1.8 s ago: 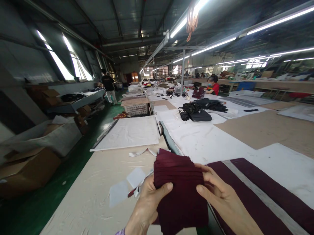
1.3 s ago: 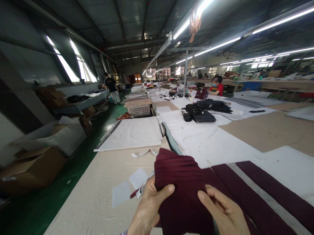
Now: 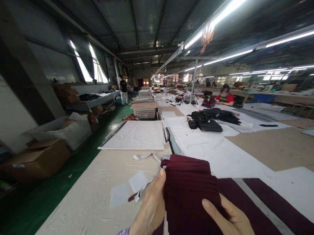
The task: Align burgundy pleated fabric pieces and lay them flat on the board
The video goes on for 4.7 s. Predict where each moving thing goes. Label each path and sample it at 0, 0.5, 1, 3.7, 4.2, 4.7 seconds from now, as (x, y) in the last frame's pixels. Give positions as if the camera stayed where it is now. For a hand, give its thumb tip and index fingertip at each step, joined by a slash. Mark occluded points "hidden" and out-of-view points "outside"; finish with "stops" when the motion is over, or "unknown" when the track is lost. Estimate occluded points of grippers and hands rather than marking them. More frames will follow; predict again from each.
left hand: (165, 169)/(173, 167) (164, 169)/(176, 164) (186, 199)/(185, 183) (169, 177)/(178, 168) unknown

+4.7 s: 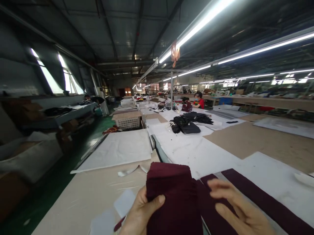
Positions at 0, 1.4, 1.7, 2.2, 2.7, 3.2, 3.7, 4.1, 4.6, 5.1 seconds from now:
stack of burgundy fabric pieces: (173, 201) (183, 219) (182, 219) (179, 219) (178, 217) (179, 213) (178, 214) (176, 213) (176, 215) (191, 216)
left hand: (167, 194)/(166, 183) (149, 178)/(163, 173) (140, 189)/(162, 180) (172, 213)/(169, 197) (171, 211)/(169, 195) (172, 208)/(170, 194) (169, 199)/(167, 188) (168, 198)/(166, 189) (169, 202)/(166, 191) (187, 205)/(183, 197)
right hand: (212, 199)/(208, 191) (200, 207)/(203, 217) (198, 202)/(203, 213) (196, 200)/(196, 189) (193, 199)/(188, 191) (192, 198)/(193, 201) (204, 183)/(190, 186) (194, 201)/(196, 182) (194, 202)/(193, 187) (205, 203)/(197, 195)

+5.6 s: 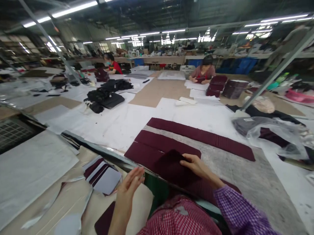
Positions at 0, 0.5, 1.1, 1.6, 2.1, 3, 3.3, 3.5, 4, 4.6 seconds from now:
stack of burgundy fabric pieces: (176, 167) (202, 158) (202, 158) (201, 159) (202, 157) (202, 157) stops
left hand: (138, 175)/(139, 167) (183, 161)/(183, 160) (182, 164)/(183, 159) (186, 162)/(190, 156) (191, 163)/(194, 158) (191, 163)/(194, 158) (191, 162)/(193, 155) (190, 161)/(191, 154) (191, 162)/(194, 156) (188, 161)/(192, 157)
right hand: (180, 162)/(179, 162) (199, 150)/(200, 152) (195, 150)/(196, 150) (195, 150)/(196, 149) (196, 148)/(195, 145) (200, 151)/(200, 149) (203, 152)/(204, 152) (204, 152)/(204, 152) (205, 152)/(207, 151) (209, 153)/(210, 152)

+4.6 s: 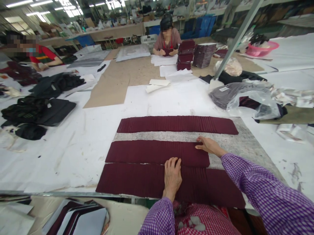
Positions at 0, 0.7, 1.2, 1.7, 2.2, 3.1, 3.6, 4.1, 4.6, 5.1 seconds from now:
right hand: (196, 145)/(197, 142) (197, 145)/(198, 142) (198, 145)/(199, 142) (198, 146)/(198, 144) (200, 145)/(200, 142) (200, 145)/(201, 143) (202, 145)/(204, 144) (201, 146)/(202, 144) (202, 146)/(203, 143) (180, 145)/(178, 142)

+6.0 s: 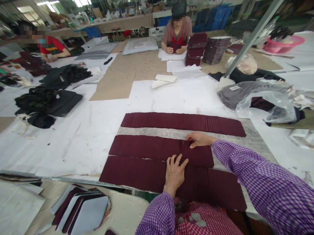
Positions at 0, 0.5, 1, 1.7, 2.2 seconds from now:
left hand: (183, 167)/(188, 160) (183, 167)/(189, 160) (174, 165)/(177, 154) (176, 166)/(183, 156) (186, 164)/(192, 157)
right hand: (189, 145)/(188, 141) (198, 146)/(200, 145) (197, 145)/(198, 144) stops

